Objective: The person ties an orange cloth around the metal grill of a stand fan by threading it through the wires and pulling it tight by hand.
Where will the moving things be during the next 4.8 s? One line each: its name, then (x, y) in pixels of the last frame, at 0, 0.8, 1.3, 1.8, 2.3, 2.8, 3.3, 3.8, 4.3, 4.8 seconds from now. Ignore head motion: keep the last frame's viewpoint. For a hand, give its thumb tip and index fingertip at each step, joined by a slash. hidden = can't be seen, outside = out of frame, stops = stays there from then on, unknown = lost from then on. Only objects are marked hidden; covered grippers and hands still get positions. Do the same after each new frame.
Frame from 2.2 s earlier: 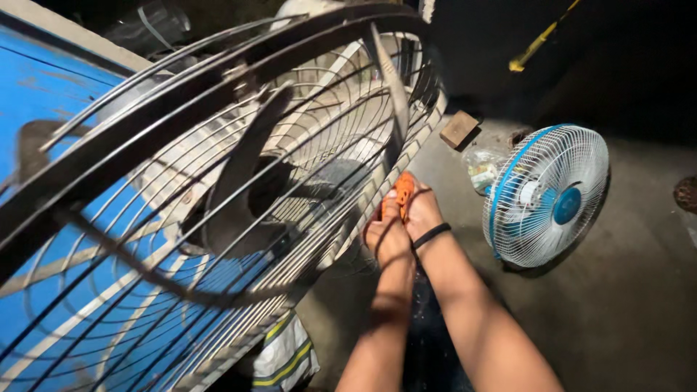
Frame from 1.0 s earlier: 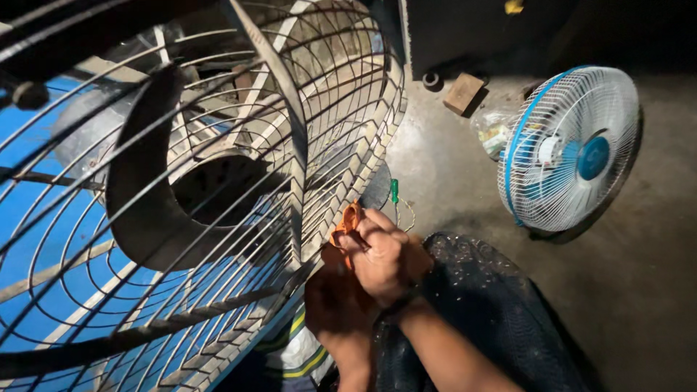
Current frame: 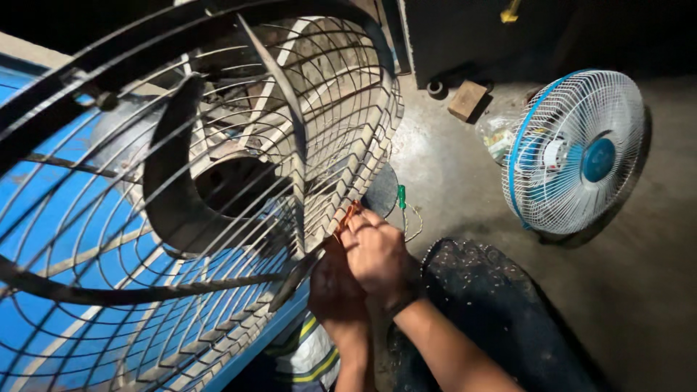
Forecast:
orange cloth: (346, 220) (353, 229) (351, 229) (352, 225) (371, 223) (352, 216) (360, 209) (356, 208) (357, 219) (352, 303)
left hand: (330, 260)/(328, 250) (355, 261)/(344, 253) (352, 259)/(343, 246) (349, 256)/(337, 243) (353, 249)/(349, 236) (348, 251)/(344, 239) (354, 245)/(346, 230) (350, 242)/(345, 231) (352, 252)/(348, 238) (287, 333)/(282, 297)
right hand: (350, 231)/(351, 236) (365, 223)/(361, 217) (354, 233)/(351, 222) (366, 210)/(361, 211) (370, 225)/(373, 215) (359, 207)/(368, 207) (368, 199)/(370, 201) (362, 201)/(370, 204) (365, 215)/(363, 210) (375, 262)/(344, 231)

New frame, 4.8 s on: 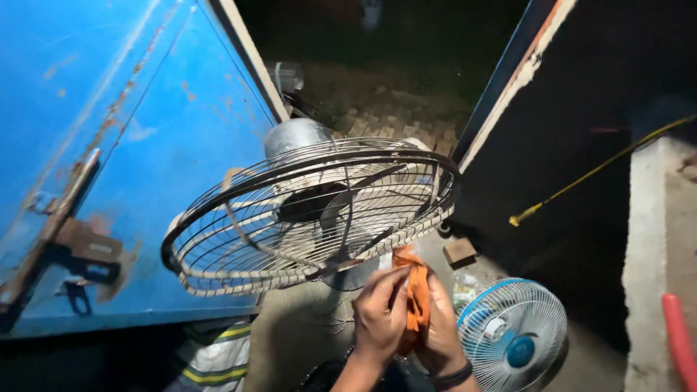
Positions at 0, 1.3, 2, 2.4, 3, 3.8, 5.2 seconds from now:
orange cloth: (416, 290) (351, 211) (340, 192) (279, 150) (397, 206) (396, 184) (439, 177)
left hand: (404, 279)/(405, 267) (248, 199)/(227, 175) (246, 187)/(236, 171) (259, 193)/(243, 172) (287, 189)/(250, 160) (363, 151)/(362, 134) (368, 148)/(360, 144)
right hand: (427, 283)/(414, 265) (363, 170)/(357, 153) (349, 159)/(352, 144) (278, 175)/(281, 157) (409, 177)/(410, 166) (385, 176)/(387, 168) (447, 167)/(444, 157)

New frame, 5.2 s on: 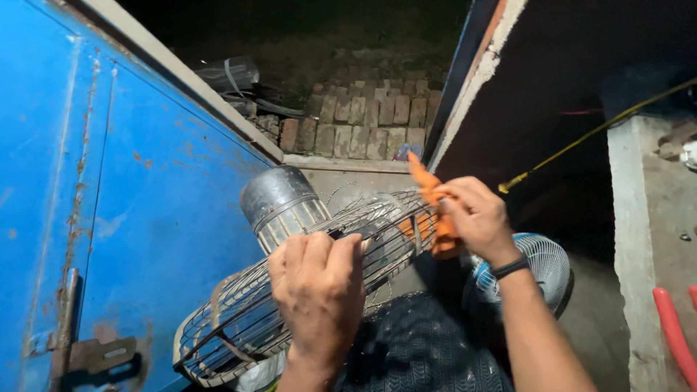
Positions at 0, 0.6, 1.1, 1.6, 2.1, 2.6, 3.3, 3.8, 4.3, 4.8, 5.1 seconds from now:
orange cloth: (438, 212) (419, 203) (474, 196) (433, 207) (435, 222) (425, 230) (511, 269) (544, 235) (531, 243) (519, 243) (481, 247)
left hand: (362, 240)/(352, 239) (361, 242)/(353, 235) (375, 248)/(353, 220) (379, 242)/(359, 228) (375, 237)/(351, 239) (379, 245)/(369, 232) (631, 254)/(630, 242) (630, 252)/(620, 239) (628, 254)/(618, 239) (602, 248)/(592, 234) (477, 248)/(470, 230)
right hand: (444, 200)/(438, 189) (433, 190)/(427, 185) (503, 156)/(504, 149) (434, 198)/(431, 190) (441, 207)/(437, 202) (408, 230)/(412, 223) (639, 238)/(649, 235) (636, 234)/(651, 232) (653, 236)/(659, 237) (598, 225)/(606, 216) (475, 206)/(468, 197)

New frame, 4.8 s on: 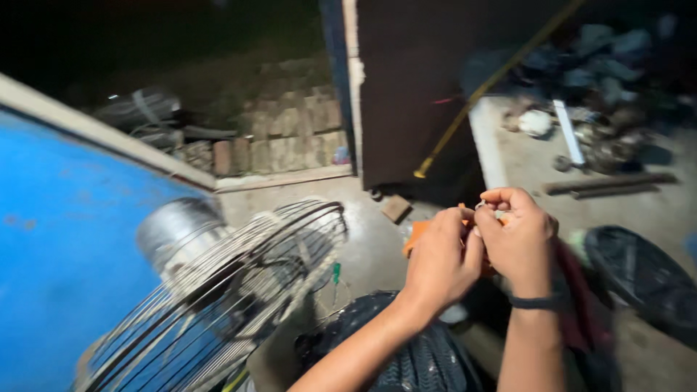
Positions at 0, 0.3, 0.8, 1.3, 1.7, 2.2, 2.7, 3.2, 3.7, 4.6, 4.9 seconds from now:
orange cloth: (420, 234) (361, 252) (282, 270) (275, 264) (275, 260) (284, 253) (284, 266) (283, 275) (394, 289) (482, 226) (487, 243)
left hand: (479, 229)/(472, 216) (337, 261)/(326, 244) (244, 281)/(210, 263) (233, 267)/(211, 269) (229, 267)/(213, 273) (231, 268)/(212, 273) (231, 274)/(213, 280) (243, 265)/(219, 274) (366, 246)/(361, 242) (519, 200)/(520, 188) (513, 200)/(519, 187)
right hand: (483, 204)/(489, 194) (348, 215)/(344, 205) (244, 245)/(236, 243) (237, 251)/(230, 251) (237, 256)/(226, 255) (236, 256)/(236, 256) (232, 255)/(234, 249) (254, 238)/(249, 226) (395, 234)/(392, 224) (540, 201)/(538, 194) (528, 195)/(530, 188)

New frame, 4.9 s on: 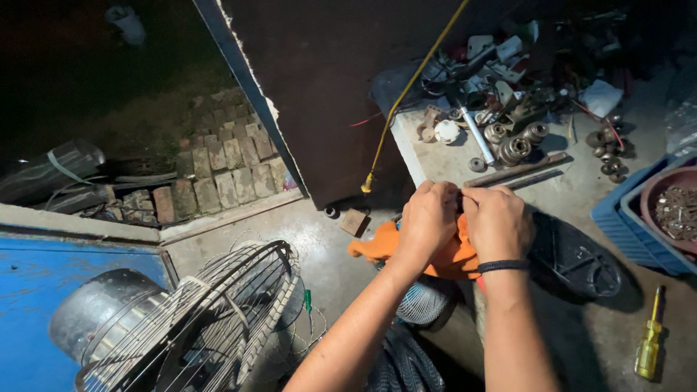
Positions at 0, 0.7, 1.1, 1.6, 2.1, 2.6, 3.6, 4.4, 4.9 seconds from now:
orange cloth: (436, 250) (323, 272) (219, 328) (224, 314) (224, 319) (220, 323) (228, 306) (253, 274) (254, 285)
left hand: (451, 204)/(454, 189) (198, 328)/(173, 309) (170, 335)/(139, 330) (171, 332)/(145, 326) (169, 333)/(143, 337) (167, 330)/(145, 337) (172, 332)/(135, 354) (144, 359)/(135, 377) (147, 353)/(138, 375)
right hand: (464, 196)/(464, 188) (300, 236)/(304, 230) (172, 304)/(164, 296) (176, 304)/(173, 299) (193, 295)/(184, 292) (181, 300)/(174, 298) (179, 304)/(177, 298) (200, 281)/(218, 275) (197, 287)/(219, 285)

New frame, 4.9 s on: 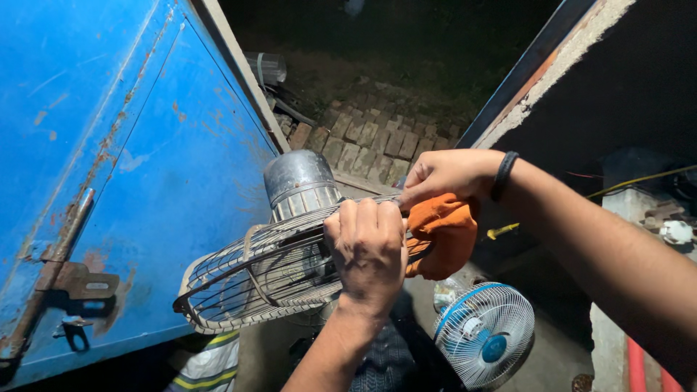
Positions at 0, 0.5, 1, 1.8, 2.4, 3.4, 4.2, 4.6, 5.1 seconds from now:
left hand: (393, 217)/(391, 226) (389, 215)/(390, 224) (391, 213)/(388, 219) (395, 209)/(390, 218) (404, 213)/(391, 218) stops

